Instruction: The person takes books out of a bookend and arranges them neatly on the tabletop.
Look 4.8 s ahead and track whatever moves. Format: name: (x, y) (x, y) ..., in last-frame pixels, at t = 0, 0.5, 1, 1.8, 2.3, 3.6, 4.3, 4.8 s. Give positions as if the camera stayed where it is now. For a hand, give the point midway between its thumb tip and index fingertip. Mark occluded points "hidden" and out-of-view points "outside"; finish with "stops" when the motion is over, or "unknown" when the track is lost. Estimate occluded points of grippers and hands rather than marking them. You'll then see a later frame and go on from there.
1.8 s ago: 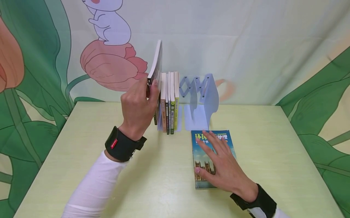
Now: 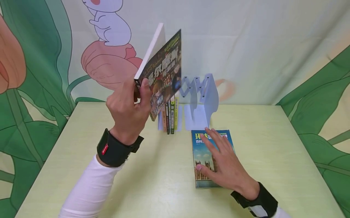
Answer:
dark Sherlock Holmes book: (161, 74) (169, 78) (182, 94) (198, 114) (207, 126) (212, 134) (217, 134) (221, 132)
left hand: (144, 84) (147, 91) (156, 96) (171, 105) (177, 114) (182, 117) (187, 118) (187, 125)
right hand: (193, 145) (198, 141) (203, 136) (210, 131) (218, 128) (222, 130) (229, 131) (232, 131)

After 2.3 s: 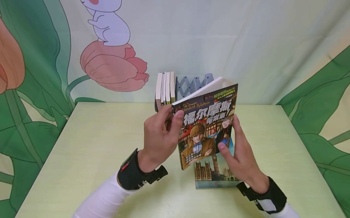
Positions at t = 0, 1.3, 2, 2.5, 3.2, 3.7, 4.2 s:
dark Sherlock Holmes book: (207, 126) (211, 134) (217, 135) (220, 133) (219, 134) (220, 138) (220, 145)
left hand: (176, 114) (181, 117) (186, 118) (187, 126) (188, 129) (191, 131) (192, 136)
right hand: (217, 128) (222, 130) (229, 132) (232, 131) (232, 130) (231, 133) (229, 139)

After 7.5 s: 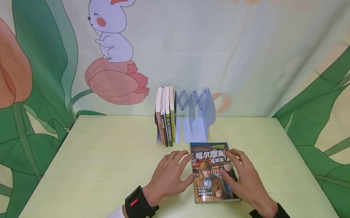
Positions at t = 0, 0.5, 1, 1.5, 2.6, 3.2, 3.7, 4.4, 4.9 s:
left hand: (188, 158) (182, 154) (174, 148) (165, 137) (152, 117) (154, 114) (156, 113) (159, 117) (161, 116)
right hand: (212, 156) (201, 158) (196, 159) stops

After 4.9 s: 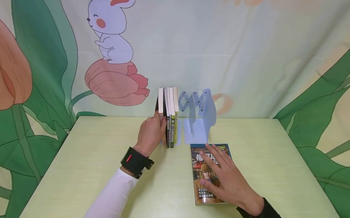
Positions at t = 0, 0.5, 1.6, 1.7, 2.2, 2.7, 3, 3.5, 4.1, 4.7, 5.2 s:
peach and white illustrated book: (161, 117) (161, 117) (159, 114) (159, 114) (159, 112) (159, 110) (158, 108) (158, 105) (158, 102) (157, 99) (156, 97)
left hand: (161, 118) (160, 120) (159, 116) (159, 116) (158, 114) (157, 113) (157, 111) (157, 107) (156, 105) (154, 105) (153, 105)

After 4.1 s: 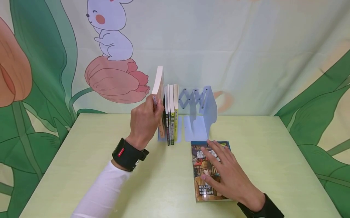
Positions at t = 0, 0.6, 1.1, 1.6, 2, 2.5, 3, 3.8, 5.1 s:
peach and white illustrated book: (159, 100) (157, 96) (156, 94) (156, 92) (155, 90) (165, 96) (173, 108) (186, 129) (201, 151)
left hand: (157, 103) (155, 103) (153, 102) (151, 102) (149, 104) (154, 110) (161, 117) (171, 120) (179, 125)

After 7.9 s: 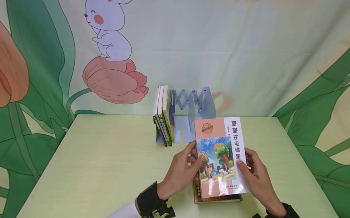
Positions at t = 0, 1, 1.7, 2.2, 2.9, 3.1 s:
peach and white illustrated book: (220, 157) (220, 165) (218, 168) (217, 169) stops
left hand: (194, 144) (194, 150) (193, 154) (193, 155) (193, 159) (192, 152)
right hand: (227, 148) (224, 157) (222, 160) (220, 161) (220, 161) (221, 159)

